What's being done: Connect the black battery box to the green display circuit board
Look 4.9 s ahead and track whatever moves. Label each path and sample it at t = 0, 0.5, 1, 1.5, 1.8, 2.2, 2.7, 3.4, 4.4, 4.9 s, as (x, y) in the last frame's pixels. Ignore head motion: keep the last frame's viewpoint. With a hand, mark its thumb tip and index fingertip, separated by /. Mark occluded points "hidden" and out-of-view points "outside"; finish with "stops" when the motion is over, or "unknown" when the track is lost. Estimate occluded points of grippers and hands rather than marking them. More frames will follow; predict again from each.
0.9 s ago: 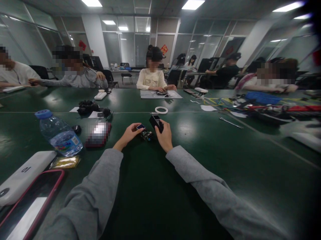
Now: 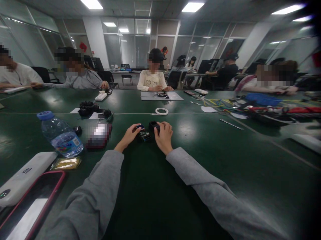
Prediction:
right hand: (156, 129)/(158, 123) (155, 132)/(151, 130) (143, 141)/(144, 133) (149, 136)/(148, 129) (147, 137)/(147, 130) (149, 133)/(148, 130) (143, 141)/(145, 130) (144, 138)/(144, 131) (160, 127)/(161, 125) (163, 126)/(166, 124)

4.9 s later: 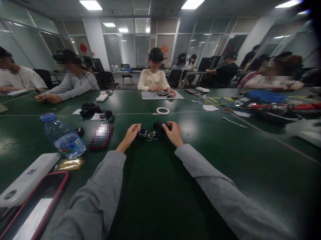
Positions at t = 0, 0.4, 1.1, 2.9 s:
right hand: (164, 125)/(167, 123) (162, 128)/(164, 122) (145, 141)/(146, 129) (204, 128)/(211, 117)

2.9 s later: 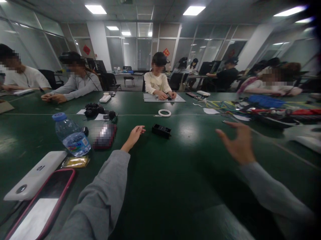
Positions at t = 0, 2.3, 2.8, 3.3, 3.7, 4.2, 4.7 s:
black battery box: (161, 131) hidden hidden (258, 144) (147, 131) stops

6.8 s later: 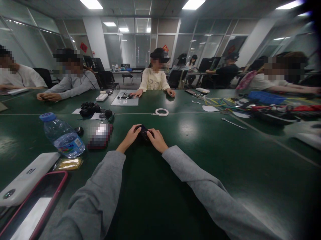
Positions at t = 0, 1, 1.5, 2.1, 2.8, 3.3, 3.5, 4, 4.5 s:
black battery box: (144, 132) (144, 132) (144, 132) (144, 134) (158, 122) (155, 128) (154, 128) (160, 127) (160, 127)
green display circuit board: hidden hidden hidden hidden (144, 134) (144, 134) (144, 134) (145, 130) (146, 126)
left hand: (141, 128)/(142, 125) (141, 128)/(142, 125) (140, 128)/(142, 125) (139, 126)/(142, 125) (135, 123)/(140, 123) (136, 124)/(141, 125) (136, 124)/(141, 125) (138, 125)/(142, 125) (145, 131)/(143, 125)
right hand: (148, 132)/(148, 131) (148, 132)/(148, 131) (147, 133)/(148, 129) (143, 141)/(144, 129) (159, 125)/(162, 117) (155, 131)/(157, 124) (153, 130)/(154, 122) (149, 136)/(148, 128) (153, 129)/(153, 126)

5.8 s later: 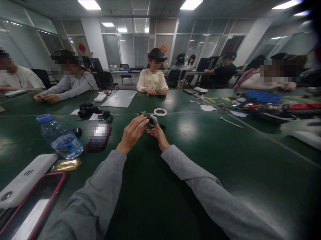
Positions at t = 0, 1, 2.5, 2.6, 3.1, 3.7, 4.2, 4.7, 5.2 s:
green display circuit board: (148, 121) (136, 127) (138, 134) stops
left hand: (146, 126)/(146, 120) (133, 125)/(139, 125) (127, 119)/(129, 117) (127, 119)/(129, 118) (122, 121)/(124, 119) (131, 119)/(134, 118) (138, 119)/(139, 116) (135, 122)/(136, 120) (133, 125)/(135, 125)
right hand: (157, 123)/(151, 125) (149, 128)/(147, 128) (138, 142)/(138, 131) (133, 146)/(130, 140) (121, 161)/(117, 161) (123, 179)/(118, 183) (134, 129)/(134, 129) (134, 127)/(132, 125) (158, 125)/(161, 120)

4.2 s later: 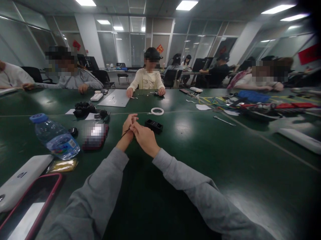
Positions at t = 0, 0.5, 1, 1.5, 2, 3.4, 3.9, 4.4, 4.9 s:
left hand: (135, 118)/(137, 116) (133, 121)/(133, 119) (130, 124)/(133, 124) (136, 138)/(136, 126) stops
right hand: (132, 128)/(131, 128) (132, 126)/(130, 124) (155, 124)/(159, 119) (152, 131)/(155, 123) (160, 121)/(159, 122) (160, 123)/(160, 124) (151, 128)/(156, 122) (152, 127)/(155, 122) (153, 125)/(154, 123)

